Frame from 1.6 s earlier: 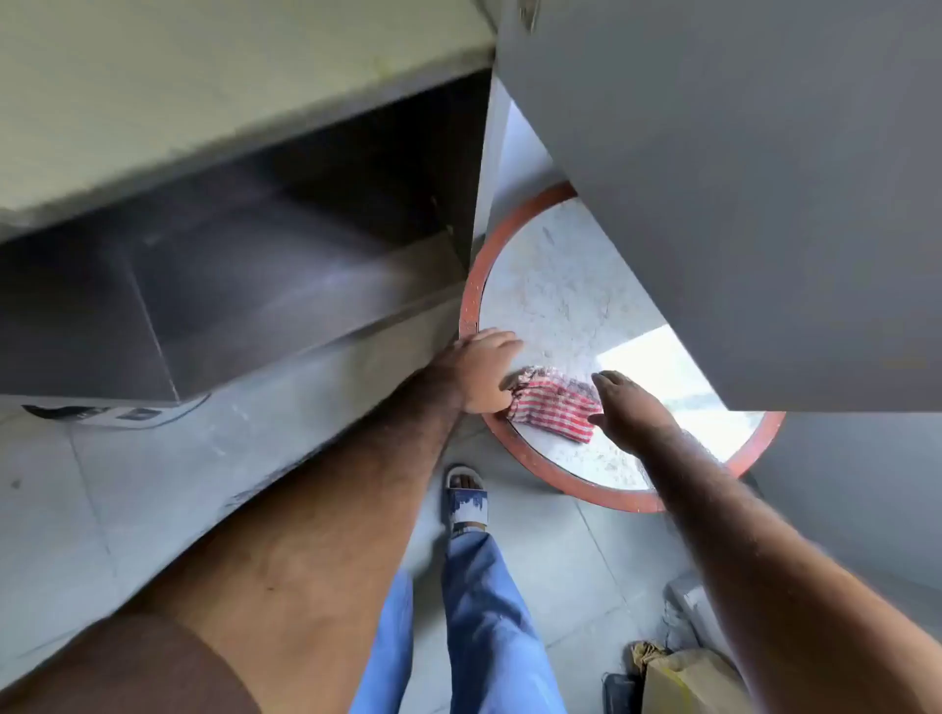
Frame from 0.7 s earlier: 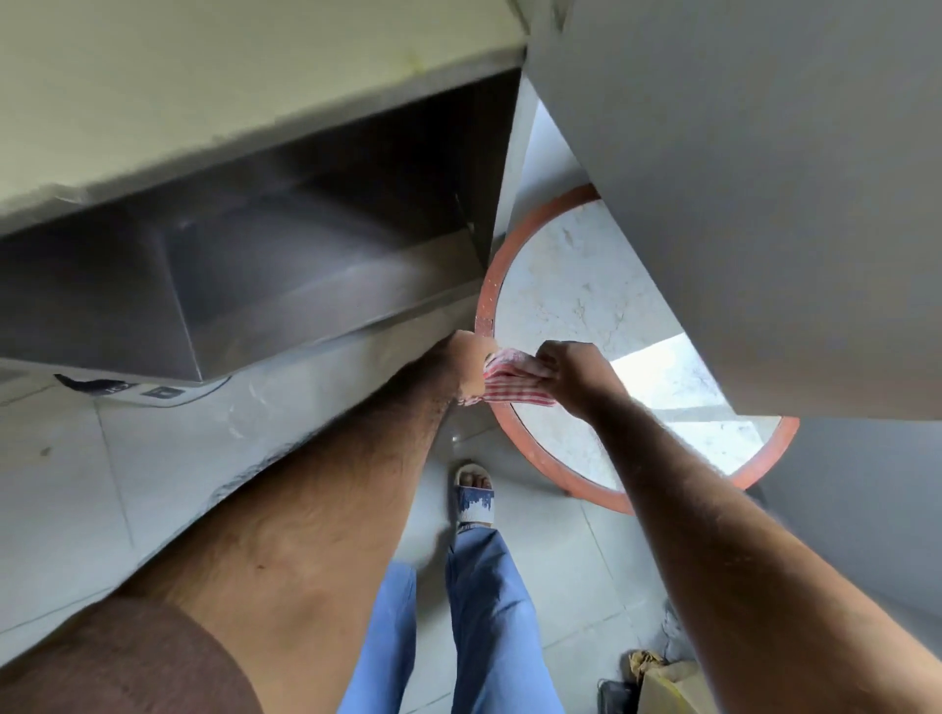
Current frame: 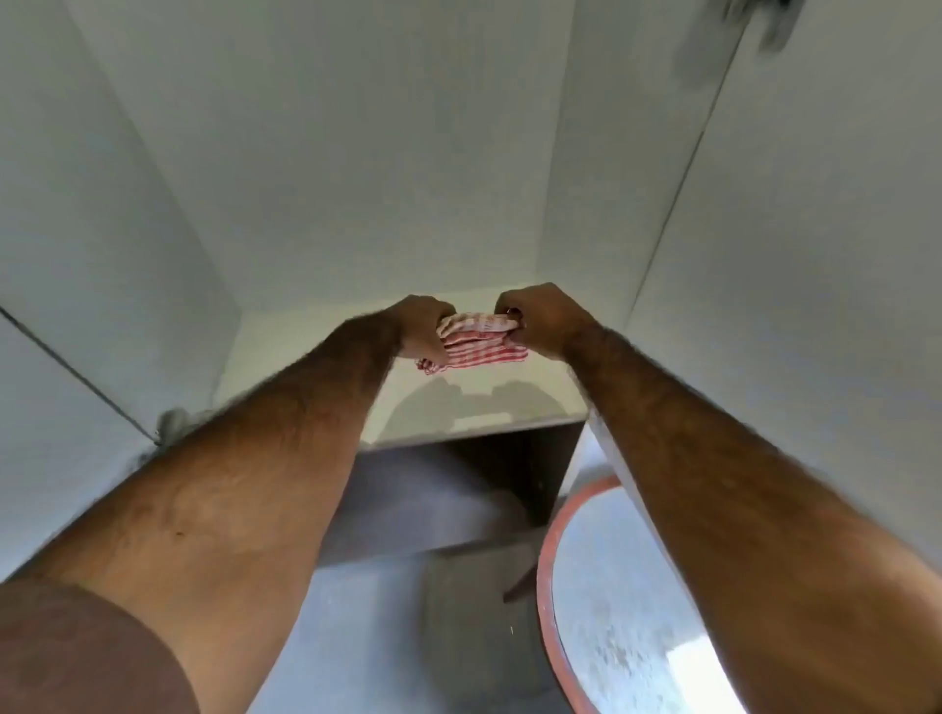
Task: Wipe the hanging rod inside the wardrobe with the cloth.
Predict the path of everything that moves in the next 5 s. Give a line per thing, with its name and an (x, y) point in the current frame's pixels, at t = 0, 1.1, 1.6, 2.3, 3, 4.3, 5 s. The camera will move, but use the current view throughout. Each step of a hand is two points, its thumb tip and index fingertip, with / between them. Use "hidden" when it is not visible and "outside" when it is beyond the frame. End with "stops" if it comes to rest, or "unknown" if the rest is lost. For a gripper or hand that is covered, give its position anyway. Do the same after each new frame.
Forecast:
red and white checkered cloth: (477, 340) outside hidden hidden hidden outside hidden
left hand: (442, 365)/(449, 342) outside unknown
right hand: (512, 338)/(503, 321) outside unknown

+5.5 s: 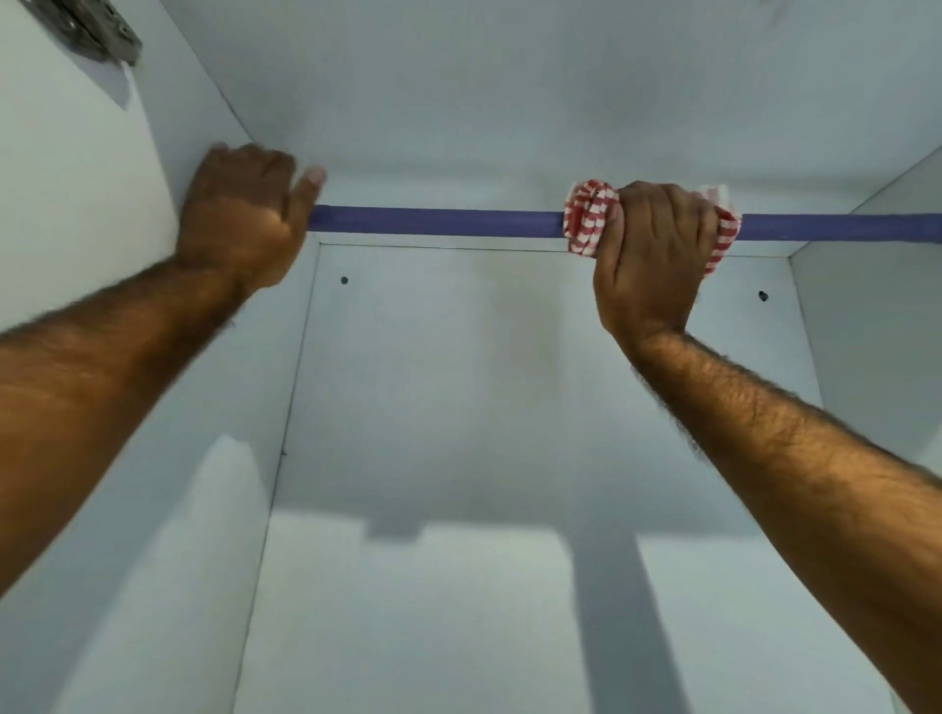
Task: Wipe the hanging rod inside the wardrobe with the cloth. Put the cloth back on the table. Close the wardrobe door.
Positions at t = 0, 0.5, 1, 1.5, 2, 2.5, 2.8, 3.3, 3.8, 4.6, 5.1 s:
red and white checkered cloth: (649, 224) (414, 218) (369, 198) (445, 252) outside hidden hidden hidden hidden hidden hidden
left hand: (311, 176)/(274, 188) (316, 163)/(305, 234) (353, 220)/(337, 201) (404, 290)/(394, 272) outside/(525, 702) unknown
right hand: (620, 206)/(625, 201) (384, 205)/(397, 195) (380, 214)/(366, 153) (511, 278)/(527, 299) outside/(738, 695) unknown

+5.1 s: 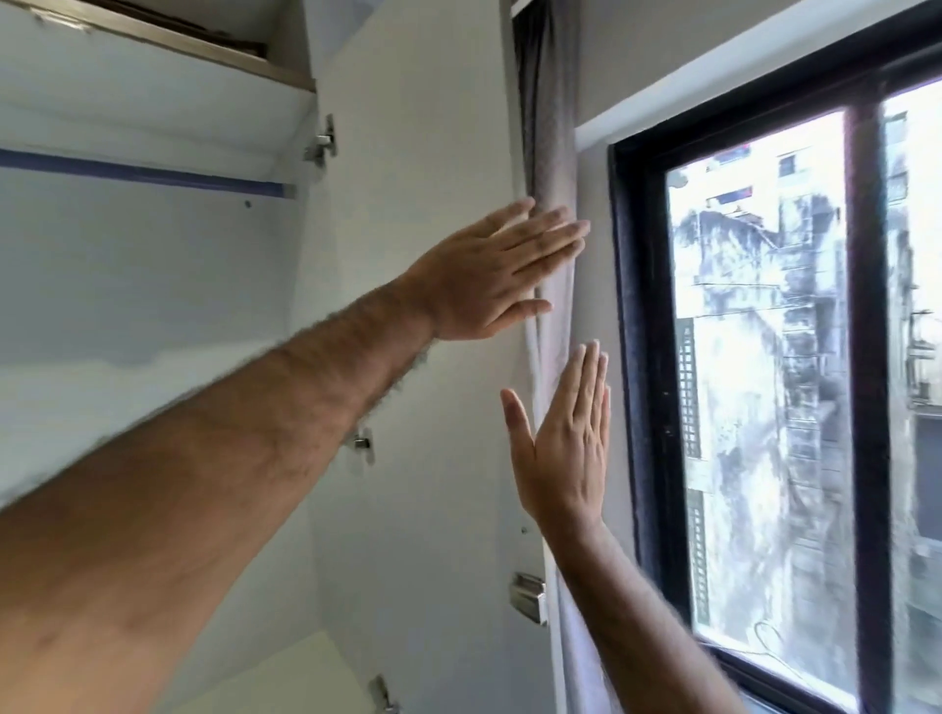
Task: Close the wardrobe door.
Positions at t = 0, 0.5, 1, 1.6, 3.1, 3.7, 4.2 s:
wooden wardrobe door with lock: (434, 390) (407, 395) (245, 392) (229, 383) (213, 374) stops
left hand: (552, 297)/(570, 234) (524, 314)/(505, 284) (231, 314)/(234, 258) (112, 370)/(104, 307) unknown
right hand: (510, 391)/(585, 349) (453, 438)/(505, 387) (145, 539)/(208, 436) (74, 517)/(101, 453) unknown

